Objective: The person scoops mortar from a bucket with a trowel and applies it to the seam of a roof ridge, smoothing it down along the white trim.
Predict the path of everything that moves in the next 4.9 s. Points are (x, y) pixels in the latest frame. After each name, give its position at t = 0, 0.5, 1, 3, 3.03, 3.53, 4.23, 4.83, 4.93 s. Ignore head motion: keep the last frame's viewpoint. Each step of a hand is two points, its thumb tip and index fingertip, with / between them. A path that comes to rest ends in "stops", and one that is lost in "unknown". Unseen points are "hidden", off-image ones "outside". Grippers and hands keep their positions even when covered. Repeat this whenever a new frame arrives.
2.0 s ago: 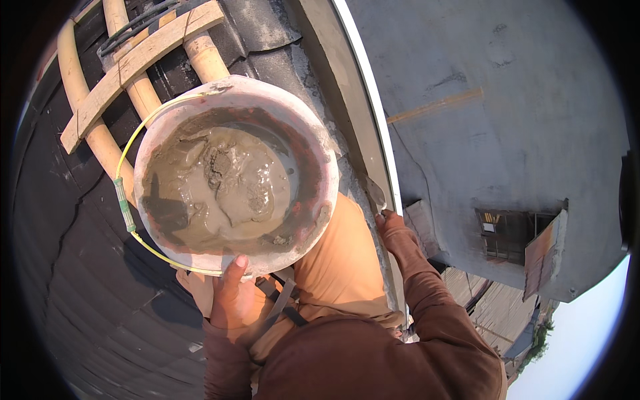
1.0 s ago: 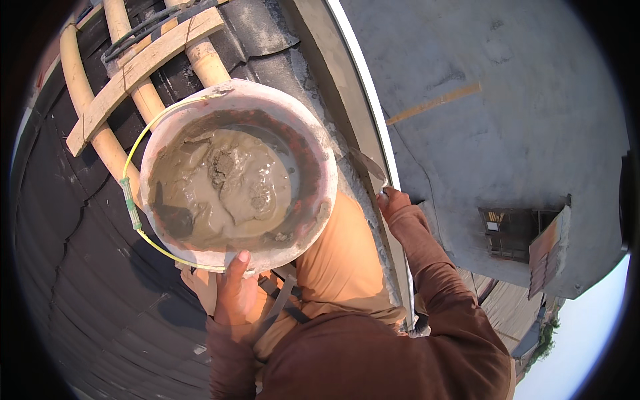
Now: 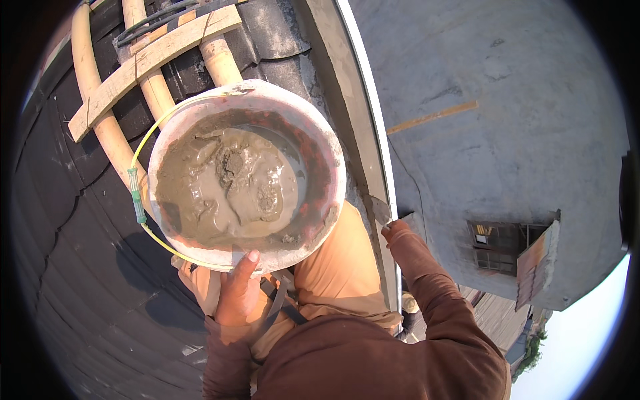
metal trowel with wooden handle: (380, 214) (368, 178) (362, 135) (271, 184) (272, 177) (289, 107) (391, 204) (364, 208) (367, 211)
left hand: (251, 255)/(248, 231) (249, 251)/(246, 230) (248, 251)/(247, 230) (270, 232)/(273, 215) (269, 231)/(277, 218) (264, 233)/(274, 210) (235, 259)/(222, 231) (233, 256)/(218, 234) (229, 258)/(217, 235)
right hand: (381, 227)/(386, 221) (372, 195)/(379, 194) (362, 156)/(367, 155) (298, 181)/(285, 164) (298, 178)/(289, 162) (316, 142)/(321, 136) (386, 228)/(394, 224) (363, 227)/(368, 228) (365, 231)/(370, 230)

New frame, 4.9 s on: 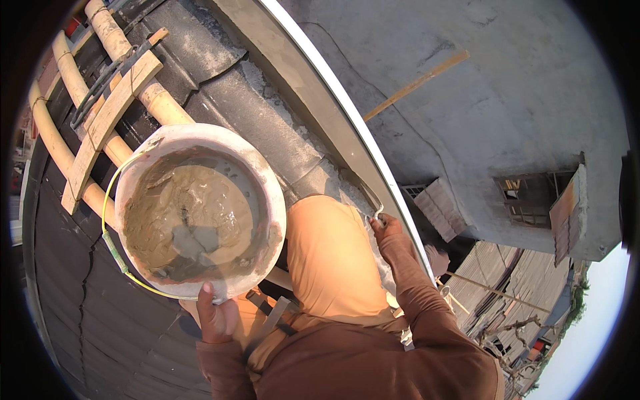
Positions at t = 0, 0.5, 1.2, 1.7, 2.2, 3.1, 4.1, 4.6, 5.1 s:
pale pink mortar bucket with yellow handle: (201, 212) (201, 213) (200, 212) (198, 213) (202, 210) (212, 205) (211, 207) (210, 207) (189, 215)
metal trowel with wooden handle: (368, 199) (362, 183) (381, 218) (354, 169) (344, 161) (303, 86) (297, 96) (292, 111) (264, 115)
left hand: (206, 287)/(197, 265) (210, 287)/(197, 259) (207, 286)/(195, 263) (204, 284)/(190, 257) (215, 285)/(212, 256) (244, 281)/(237, 261) (234, 276)/(240, 259) (226, 286)/(227, 269) (162, 251)/(152, 245)
right hand: (369, 221)/(375, 218) (366, 211)/(371, 205) (379, 237)/(384, 229) (358, 198)/(363, 188) (348, 184)/(354, 176) (303, 105)/(315, 106) (305, 114)/(317, 112) (297, 139)/(311, 149) (263, 166)/(264, 168)

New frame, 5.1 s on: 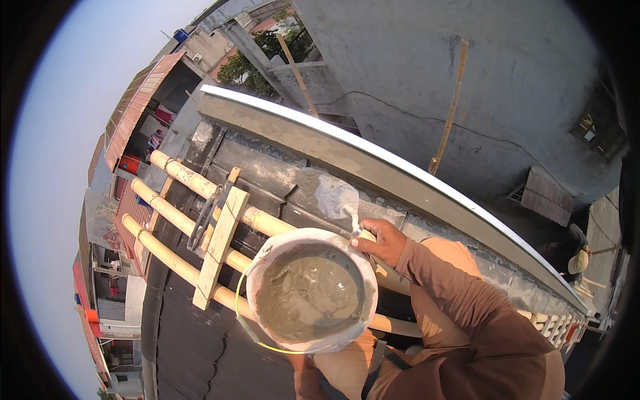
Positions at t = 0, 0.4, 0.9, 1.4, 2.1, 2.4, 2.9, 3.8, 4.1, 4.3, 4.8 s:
pale pink mortar bucket with yellow handle: (311, 291) (317, 287) (323, 285) (322, 286) (320, 276) (319, 274) (318, 275) (326, 299) (338, 309) (349, 310) (332, 295)
metal trowel with wooden handle: (341, 204) (338, 207) (327, 210) (318, 207) (356, 215) (355, 209) (366, 215) (387, 256) (397, 259) (397, 256) (388, 246)
left hand: (292, 326)/(283, 323) (283, 318)/(270, 317) (305, 306)/(288, 301) (343, 281)/(325, 274) (329, 297)/(312, 291) (331, 299)/(314, 295) (327, 301)/(311, 297) unknown
right hand: (353, 240)/(357, 240) (345, 253)/(347, 243) (337, 257)/(341, 239) (334, 261)/(340, 231) (362, 259)/(370, 249) (363, 258)/(370, 247) (367, 258)/(372, 245) (359, 242)/(360, 236) (361, 236)/(361, 237) (360, 234)/(357, 235) (352, 235)/(350, 230)

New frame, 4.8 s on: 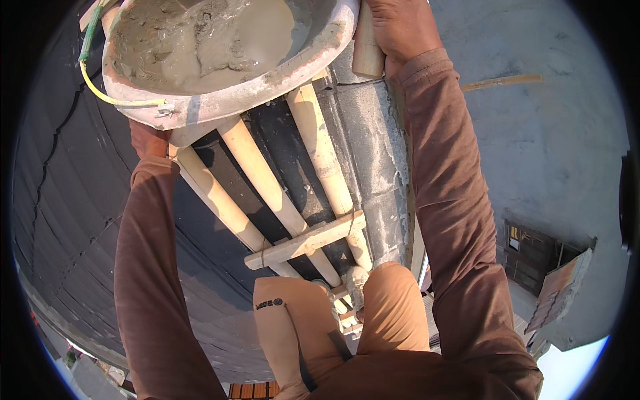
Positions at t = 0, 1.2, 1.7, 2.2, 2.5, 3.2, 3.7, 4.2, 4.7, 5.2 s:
pale pink mortar bucket with yellow handle: (228, 52) (213, 8) (209, 11) (270, 127) (314, 210) (319, 226) (318, 228) (321, 224) (313, 218) (309, 217)
metal trowel with wooden handle: (369, 45) outside outside (451, 85) (429, 177) (420, 217) (309, 209) (341, 225) (434, 210) (398, 162)
left hand: (167, 106)/(146, 103) (131, 93)/(125, 93) (123, 60)/(136, 46) (149, 168)/(158, 139) (228, 232)/(229, 205) (252, 262)/(252, 234) (255, 257)/(259, 229) (258, 257)/(260, 231) (245, 262)/(246, 236) (244, 265)/(244, 239)
right hand: outside outside outside (397, 121)/(394, 103) (391, 208)/(392, 190) (417, 256)/(425, 249) (348, 213)/(349, 204) (369, 252)/(375, 234) (425, 236)/(432, 229) (391, 183)/(392, 180)

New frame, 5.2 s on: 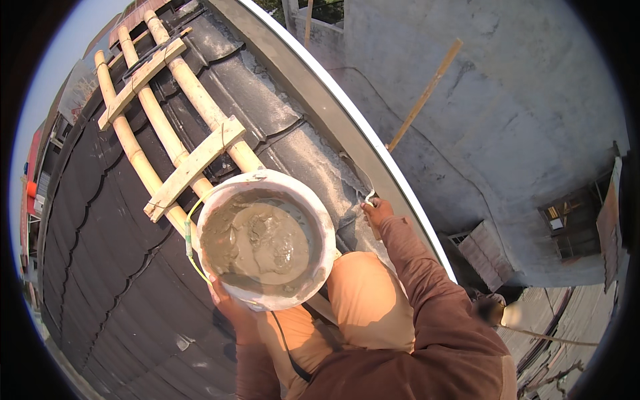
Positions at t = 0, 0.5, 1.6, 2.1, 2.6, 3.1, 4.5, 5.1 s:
metal trowel with wooden handle: (360, 187) (364, 181) (385, 204) (352, 144) (366, 172) (357, 157) (385, 182) (376, 188)
right hand: (361, 207)/(365, 206) (364, 203)/(372, 198) (384, 216)/(390, 214) (353, 173)/(361, 168) (373, 194)/(378, 190) (360, 178)/(366, 171) (389, 198)/(383, 205) (373, 211)/(373, 214)

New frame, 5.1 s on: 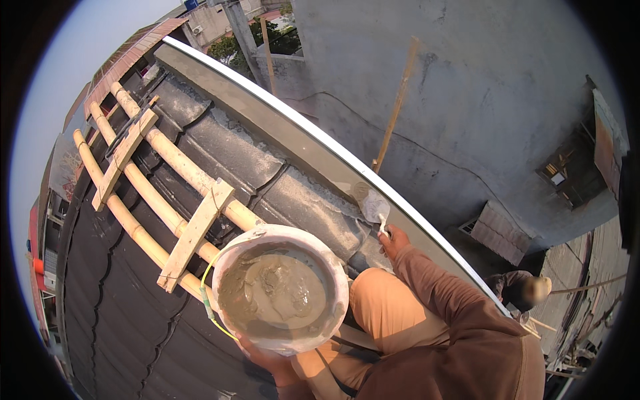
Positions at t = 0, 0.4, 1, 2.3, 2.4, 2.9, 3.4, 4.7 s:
metal trowel with wooden handle: (375, 209) (344, 196) (346, 201) (354, 205) (358, 203) (346, 198) (325, 179) (346, 189)
right hand: (378, 232)/(378, 234) (346, 219)/(354, 212) (349, 222)/(357, 217) (358, 224)/(355, 234) (360, 220)/(359, 229) (348, 217)/(349, 225) (327, 197)/(337, 192) (354, 209)/(361, 201)

